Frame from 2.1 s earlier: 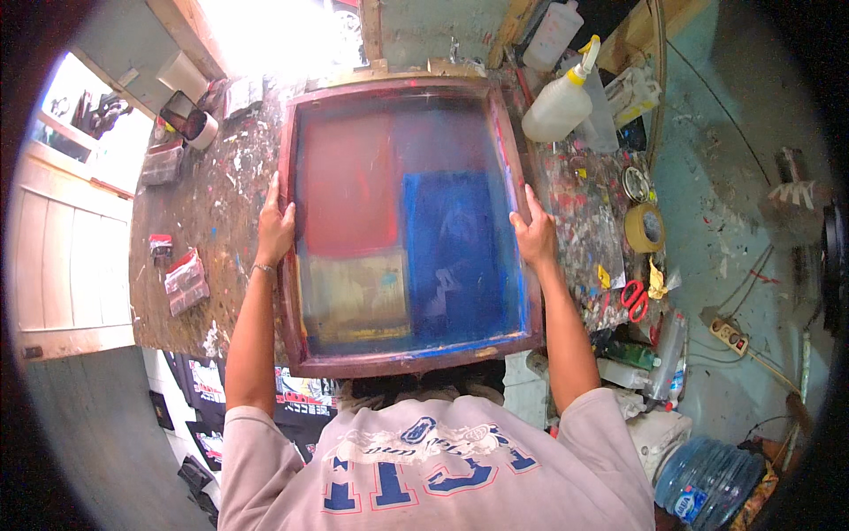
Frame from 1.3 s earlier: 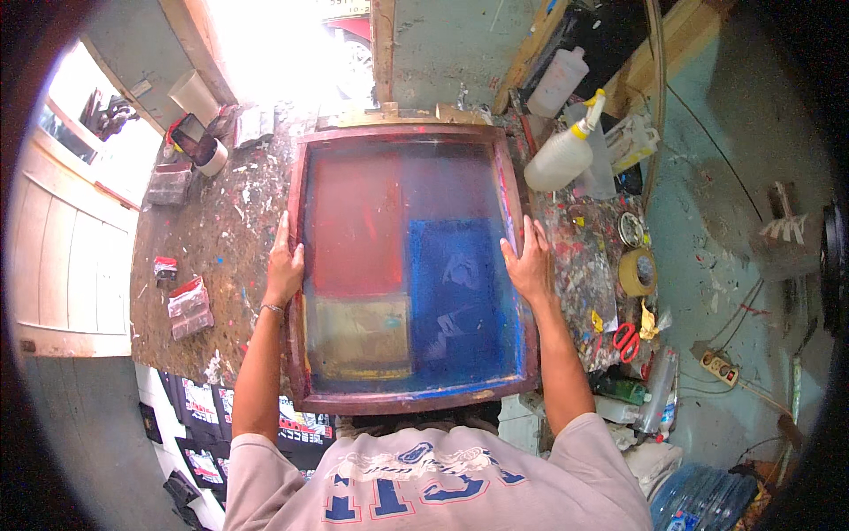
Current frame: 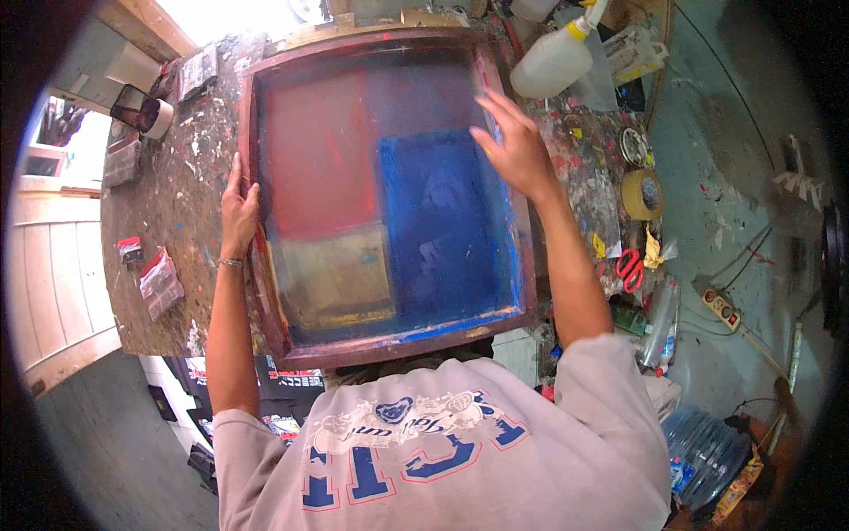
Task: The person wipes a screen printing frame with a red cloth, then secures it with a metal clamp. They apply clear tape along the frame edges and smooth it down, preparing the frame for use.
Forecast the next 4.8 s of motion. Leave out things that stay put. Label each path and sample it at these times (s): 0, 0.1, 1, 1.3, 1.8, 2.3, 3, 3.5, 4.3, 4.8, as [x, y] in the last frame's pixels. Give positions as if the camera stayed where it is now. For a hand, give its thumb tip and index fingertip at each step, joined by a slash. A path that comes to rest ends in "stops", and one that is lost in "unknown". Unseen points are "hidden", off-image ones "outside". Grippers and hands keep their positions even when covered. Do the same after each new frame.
metal clamp with wing screw: [130, 252] [130, 252] [130, 252] [130, 252] [130, 252] [147, 235] [282, 210] [373, 124] [387, 50] [392, 47]
left hand: [254, 183]/[236, 152] [253, 181]/[236, 150] [258, 175]/[232, 143] [327, 83]/[319, 48] [121, 269]/[114, 276] [150, 236]/[140, 235] [234, 231]/[256, 220] [393, 183]/[353, 131] [398, 56]/[391, 49] [379, 29]/[376, 35]
right hand: [474, 132]/[481, 98] [515, 190]/[532, 160] [510, 209]/[524, 193] [510, 191]/[519, 170] [464, 165]/[463, 151] [449, 194]/[447, 177] [259, 193]/[246, 190] [348, 118]/[379, 113] [374, 37]/[374, 39] [375, 21]/[378, 24]

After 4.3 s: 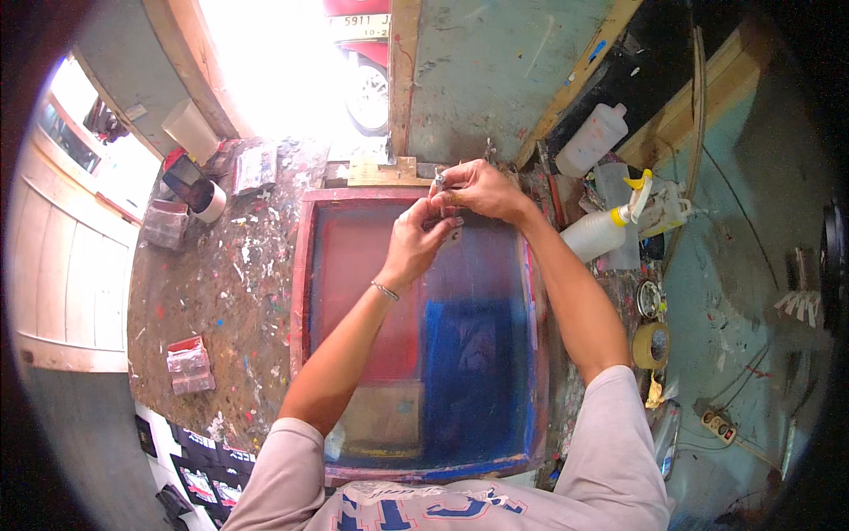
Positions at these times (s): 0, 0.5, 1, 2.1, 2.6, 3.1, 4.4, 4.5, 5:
metal clamp with wing screw: [444, 210] [445, 196] [446, 202] [439, 177] [431, 175] [446, 173] [443, 176] [445, 176] [453, 170]
left hand: [454, 222]/[448, 210] [437, 178]/[432, 181] [437, 182]/[432, 182] [463, 189]/[441, 185] [459, 187]/[441, 188] [463, 187]/[450, 189] [463, 188]/[446, 188] [466, 189]/[447, 189] [471, 186]/[451, 180]
right hand: [437, 202]/[436, 202] [434, 168]/[436, 171] [433, 176]/[442, 175] [427, 165]/[428, 168] [422, 167]/[437, 165] [432, 162]/[440, 164] [433, 165]/[444, 161] [437, 168]/[448, 164] [434, 161]/[457, 160]

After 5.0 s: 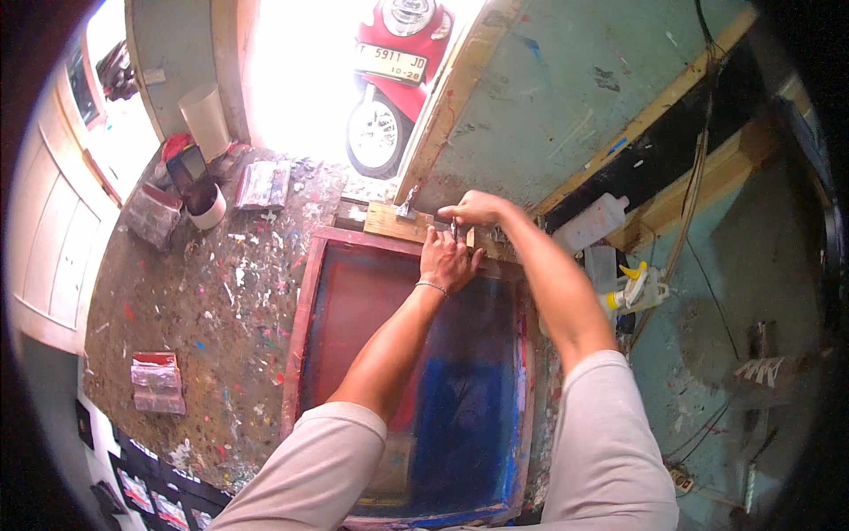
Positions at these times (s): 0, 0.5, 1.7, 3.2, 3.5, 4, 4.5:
metal clamp with wing screw: [456, 231] [456, 234] [456, 235] [469, 251] [474, 251] [477, 247] [452, 261]
left hand: [476, 252]/[455, 241] [478, 252]/[457, 240] [477, 255]/[459, 245] [319, 500]/[286, 463] [320, 500]/[292, 465] [323, 501]/[297, 467] [290, 479]/[262, 446]
right hand: [443, 220]/[462, 222] [451, 218]/[457, 236] [441, 224]/[463, 230] [466, 219]/[476, 212] [476, 224]/[480, 225] [473, 216]/[480, 209] [520, 374]/[536, 386]

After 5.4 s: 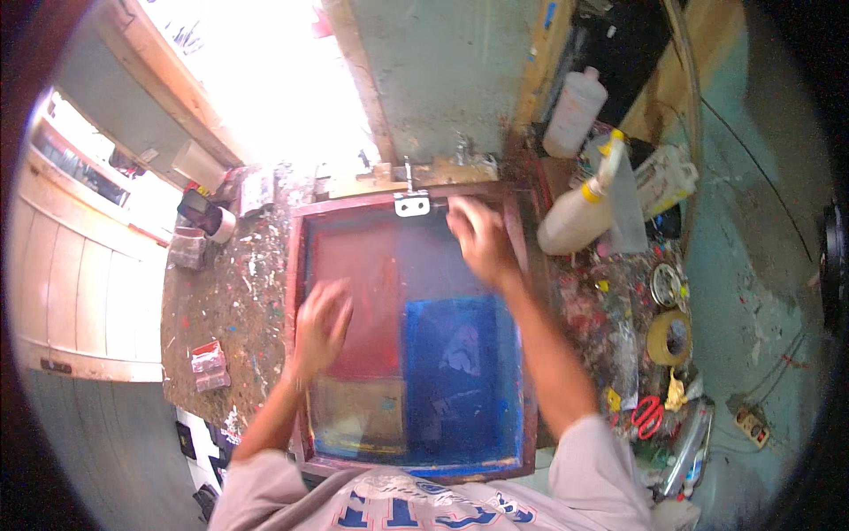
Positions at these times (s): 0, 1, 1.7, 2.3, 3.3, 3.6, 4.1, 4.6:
metal clamp with wing screw: [413, 200] [421, 206] [475, 164] [412, 199] stops
roll of clear tape: [669, 339] [669, 339] [669, 339] [669, 339] [669, 339] [656, 331] [680, 321] [635, 452]
left hand: [346, 307]/[344, 289] [317, 431]/[298, 418] [329, 438]/[315, 425] [321, 434]/[306, 416] [288, 406]/[271, 393] [309, 409]/[295, 390] [416, 476]/[409, 438] [455, 499]/[447, 455]
right hand: [450, 218]/[451, 202] [406, 161]/[415, 159] [460, 145]/[472, 132] [444, 328]/[475, 344] [644, 414]/[655, 408] [657, 311]/[665, 301] [692, 298]/[691, 292] [663, 463]/[668, 449]

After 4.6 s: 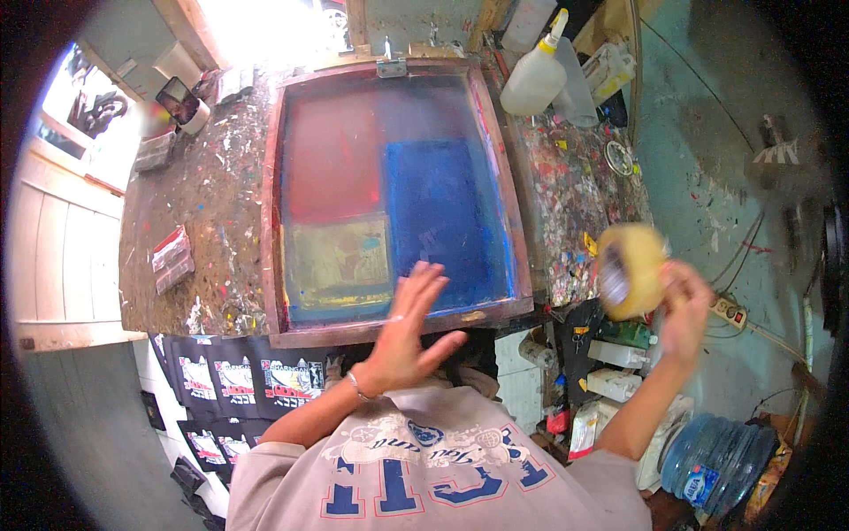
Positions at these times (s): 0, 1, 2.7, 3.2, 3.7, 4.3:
roll of clear tape: [630, 271] [483, 384] [611, 386] [603, 324] [598, 281] [600, 282]
strip of clear tape: hidden [374, 271] hidden [60, 402] [78, 342] hidden
left hand: [459, 338]/[446, 273] [265, 137]/[288, 140] unknown
right hand: [662, 276]/[661, 265] [465, 404]/[492, 349] [593, 451]/[597, 435] [588, 347]/[580, 343] [561, 287]/[596, 250] [628, 438]/[625, 411]

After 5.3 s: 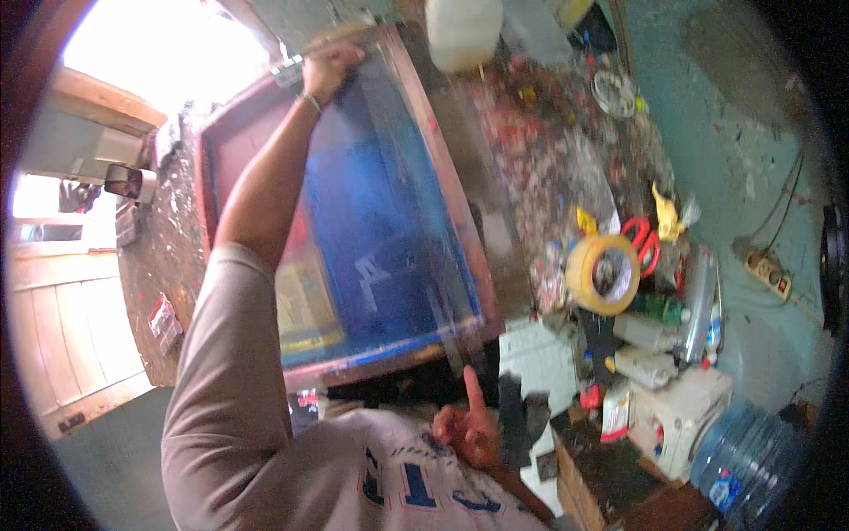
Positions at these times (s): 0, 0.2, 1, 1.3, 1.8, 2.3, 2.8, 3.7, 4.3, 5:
strip of clear tape: [418, 219] [424, 218] [431, 199] [431, 199] [436, 200] [438, 193] [440, 217] [435, 196] [438, 207] [443, 206]
left hand: [358, 52]/[358, 51] [361, 57]/[359, 53] [375, 57]/[366, 53] [375, 58]/[367, 54] [387, 66]/[351, 50] [419, 153]/[366, 100] [455, 245]/[409, 172] [406, 122]/[360, 79] [467, 305]/[431, 230] [475, 402]/[485, 359]
right hand: [472, 434]/[466, 370] [470, 432]/[467, 369] [473, 423]/[480, 362] [478, 422]/[474, 364] [470, 420]/[475, 359] [465, 422]/[473, 354] [462, 427]/[467, 348] [475, 419]/[478, 352] [456, 401]/[470, 342] [486, 415]/[495, 370]

